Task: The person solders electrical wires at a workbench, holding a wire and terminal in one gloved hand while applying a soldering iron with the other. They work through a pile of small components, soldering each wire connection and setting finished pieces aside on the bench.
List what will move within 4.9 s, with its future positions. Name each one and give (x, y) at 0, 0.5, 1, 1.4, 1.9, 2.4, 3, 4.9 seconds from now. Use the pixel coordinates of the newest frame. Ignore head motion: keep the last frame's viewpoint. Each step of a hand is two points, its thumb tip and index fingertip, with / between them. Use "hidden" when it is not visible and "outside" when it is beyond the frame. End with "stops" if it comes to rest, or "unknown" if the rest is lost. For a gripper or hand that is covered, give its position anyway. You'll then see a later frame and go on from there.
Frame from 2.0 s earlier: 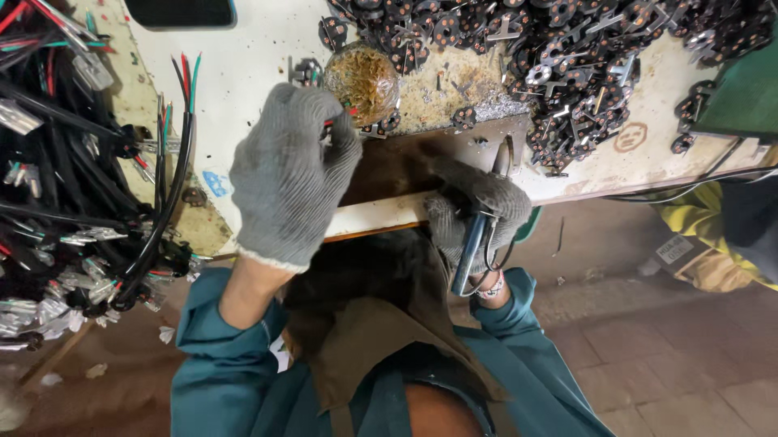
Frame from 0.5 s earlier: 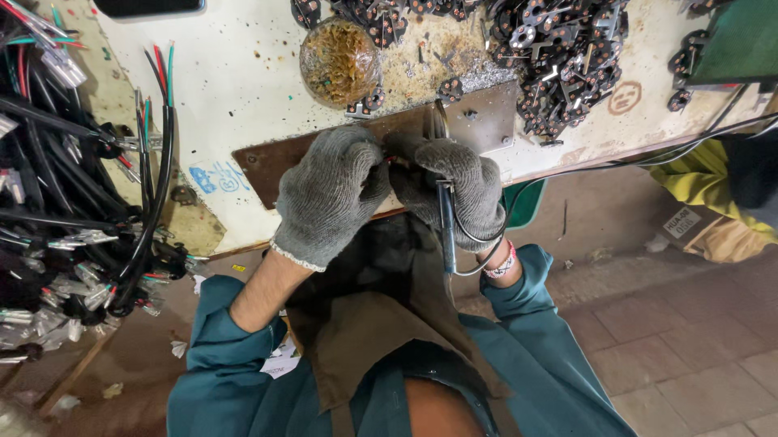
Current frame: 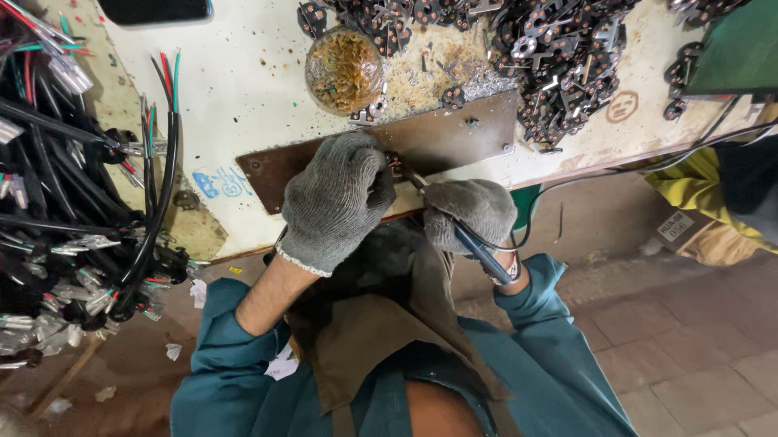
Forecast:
soldering iron with blue handle: (459, 228) (444, 235) (452, 229) (455, 226) (448, 231) (495, 221) (438, 198) (471, 188)
black cable with red and green wires: (377, 180) (379, 177) (381, 181) (385, 180) (388, 178) (346, 183) (347, 176) hidden
round black terminal with metal tab: (394, 164) (391, 161) (394, 162) (397, 165) (397, 165) (361, 167) (362, 158) hidden
left hand: (382, 171)/(376, 162) (387, 174)/(380, 164) (385, 178)/(382, 165) (388, 182)/(383, 167) (388, 176)/(383, 167) (354, 172)/(344, 169) (354, 171)/(347, 168) (41, 261)/(19, 255)
right hand: (430, 204)/(430, 194) (429, 224)/(422, 209) (426, 207)/(427, 197) (424, 216)/(426, 198) (422, 221)/(426, 203) (434, 187)/(451, 186) (415, 165)/(436, 149) (444, 161)/(465, 153)

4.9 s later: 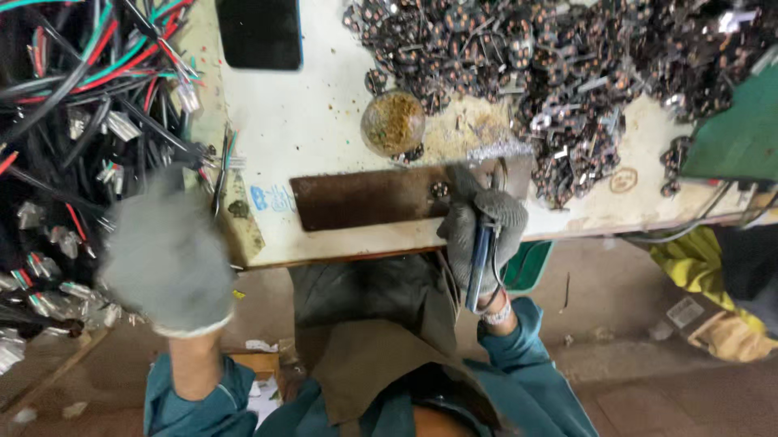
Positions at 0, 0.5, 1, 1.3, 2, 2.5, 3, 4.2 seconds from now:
soldering iron with blue handle: (485, 237) (523, 261) (473, 261) (466, 266) (483, 258) (497, 253) (470, 241) (458, 273)
black cable with red and green wires: hidden (406, 267) (380, 238) (381, 239) (392, 250) (358, 222) (365, 215) (396, 223)
round black terminal with metal tab: (439, 191) (439, 191) (439, 191) (439, 191) (439, 191) (439, 191) (434, 199) (416, 197)
left hand: (101, 247)/(87, 239) (390, 278)/(397, 267) (388, 244)/(388, 236) (383, 238)/(387, 227) (400, 253)/(399, 247) (380, 214)/(372, 204) (386, 209)/(378, 202) (409, 216)/(405, 199)
right hand: (464, 210)/(483, 205) (456, 240)/(470, 233) (423, 248)/(430, 230) (406, 251)/(411, 246) (418, 248)/(434, 238) (444, 221)/(465, 218) (437, 210)/(458, 207) (435, 252)/(440, 242)

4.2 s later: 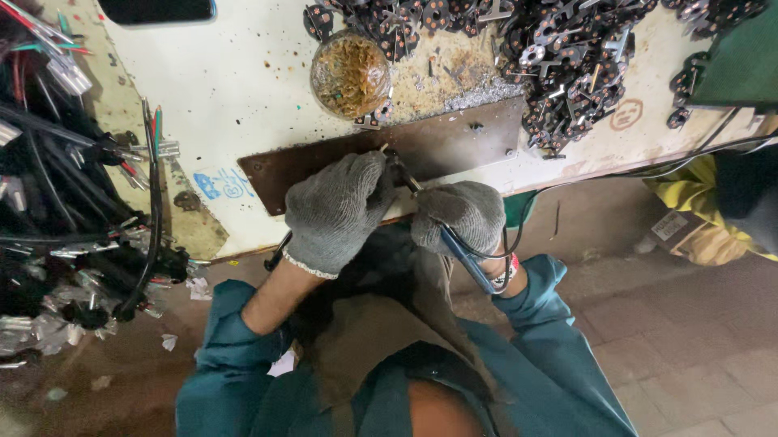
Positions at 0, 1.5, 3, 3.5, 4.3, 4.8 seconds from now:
soldering iron with blue handle: (446, 232) (443, 226) (460, 217) (458, 223) (464, 217) (458, 209)
black cable with red and green wires: (371, 189) (373, 182) (365, 184) (345, 206) (363, 213) (360, 198)
round black terminal with metal tab: (390, 155) (389, 153) (384, 155) (359, 158) (391, 167) (383, 155)
left hand: (386, 176)/(379, 158) (384, 167)/(378, 159) (384, 174)/(368, 166) (370, 208)/(366, 197) (383, 216)/(380, 208) (371, 196)/(368, 188)
right hand: (419, 211)/(423, 201) (411, 205)/(419, 198) (402, 201)/(407, 192) (388, 221)/(411, 196) (398, 208)/(421, 191) (400, 200)/(419, 181)

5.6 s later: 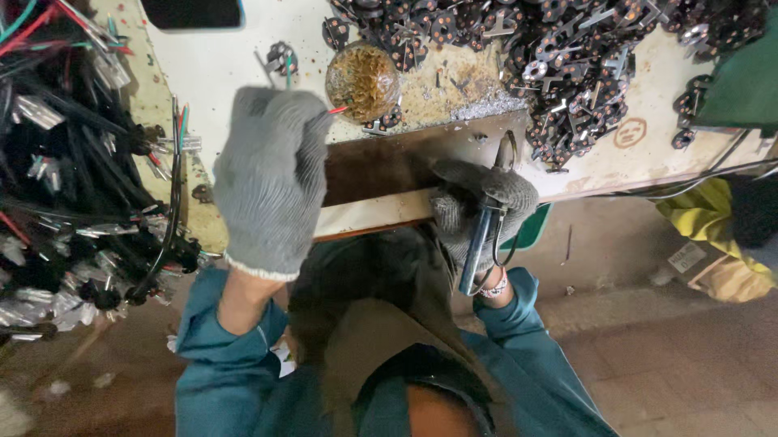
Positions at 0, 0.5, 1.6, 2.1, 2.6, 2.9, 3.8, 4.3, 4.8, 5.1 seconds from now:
soldering iron with blue handle: (487, 216) (440, 225) (448, 218) (452, 245) (443, 254) (449, 247) (451, 243) (506, 219) (495, 174) (500, 150)
black cable with red and green wires: (304, 140) (366, 219) (378, 196) (387, 194) (387, 197) (387, 195) (385, 197) (385, 200) (351, 199) (352, 199)
round black terminal with metal tab: (281, 58) (387, 184) (398, 181) (401, 177) (400, 179) (401, 174) (400, 174) (401, 175) (369, 177) (372, 178)
left hand: (327, 135)/(320, 136) (384, 212)/(375, 202) (390, 187)/(385, 179) (392, 186)/(386, 176) (397, 195)/(391, 187) (396, 193)/(389, 182) (395, 198)/(390, 183) (397, 194)/(390, 184) (366, 190)/(358, 186) (367, 194)/(361, 184)
right hand: (434, 194)/(446, 174) (412, 202)/(422, 191) (404, 200)/(423, 182) (427, 233)/(429, 215) (433, 243)/(426, 234) (436, 235)/(429, 221) (421, 225)/(428, 211) (439, 219)/(450, 200) (449, 126)/(475, 115) (464, 81)/(484, 76)

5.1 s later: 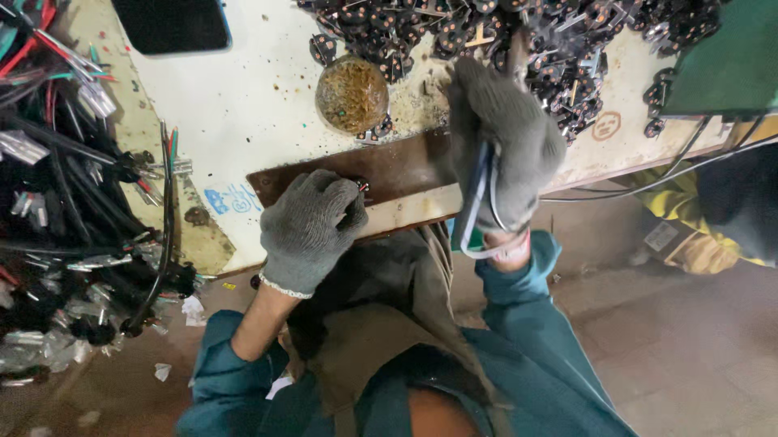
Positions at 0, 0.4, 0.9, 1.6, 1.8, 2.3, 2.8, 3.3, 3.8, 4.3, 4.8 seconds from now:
soldering iron with blue handle: (487, 152) (468, 222) (435, 200) (476, 230) (487, 244) (449, 205) (478, 198) (466, 210) (451, 234) (456, 243) (448, 251)
black cable with red and green wires: (345, 209) (340, 208) (344, 208) (366, 207) (376, 205) (331, 218) (240, 181) (108, 126) stops
black cable with red and green wires: (168, 227) (168, 227) (168, 227) (168, 227) (168, 227) (168, 227) (168, 227) (259, 243) (363, 236) (361, 224) (360, 230)
round black terminal with metal tab: (362, 187) (359, 183) (361, 185) (381, 180) (392, 179) (392, 179) hidden hidden hidden hidden hidden
left hand: (358, 203)/(352, 194) (353, 195)/(349, 192) (356, 199)/(351, 193) (377, 194)/(370, 189) (388, 194)/(379, 190) (338, 223)/(327, 201) (333, 228)/(341, 182) (266, 255)/(256, 232) (377, 244)/(371, 230) (370, 222)/(368, 214) (373, 232)/(374, 220)
right hand: (448, 88)/(468, 83) (424, 191)/(459, 178) (409, 188)/(429, 166) (439, 195)/(451, 179) (451, 202)/(453, 214) (403, 183)/(441, 166) (446, 171)/(478, 164) (422, 185)/(453, 167) (394, 231)/(417, 207) (395, 226)/(405, 218) (392, 238)/(405, 214)

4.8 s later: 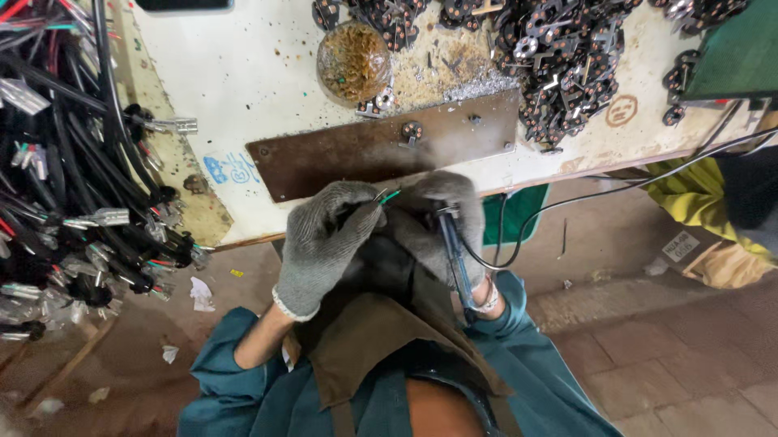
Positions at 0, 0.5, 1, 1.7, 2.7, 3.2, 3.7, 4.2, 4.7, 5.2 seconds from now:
soldering iron with blue handle: (449, 237) (476, 214) (450, 197) (464, 230) (452, 223) (441, 236) (441, 230) (493, 214) (445, 185) (451, 227)
black cable with red and green wires: (359, 210) (372, 215) (334, 106) (361, 176) (374, 181) (375, 182) (376, 181) (373, 179) (372, 177) (376, 185)
round black terminal with metal tab: (411, 131) (411, 131) (408, 143) (387, 148) stops
left hand: (373, 213)/(375, 202) (393, 217)/(390, 211) (361, 100)/(340, 93) (379, 168)/(374, 157) (391, 172)/(382, 152) (389, 177)/(383, 159) (390, 178)/(380, 157) (387, 167)/(383, 157) (390, 173)/(377, 156) (389, 158)/(376, 156)
right hand: (392, 222)/(406, 196) (406, 214)/(418, 196) (409, 177)/(445, 163) (431, 195)/(440, 185) (423, 198)/(425, 191) (420, 219)/(415, 205) (413, 220)/(413, 205) (442, 184)/(470, 161) (408, 161)/(417, 144) (401, 202)/(424, 185)

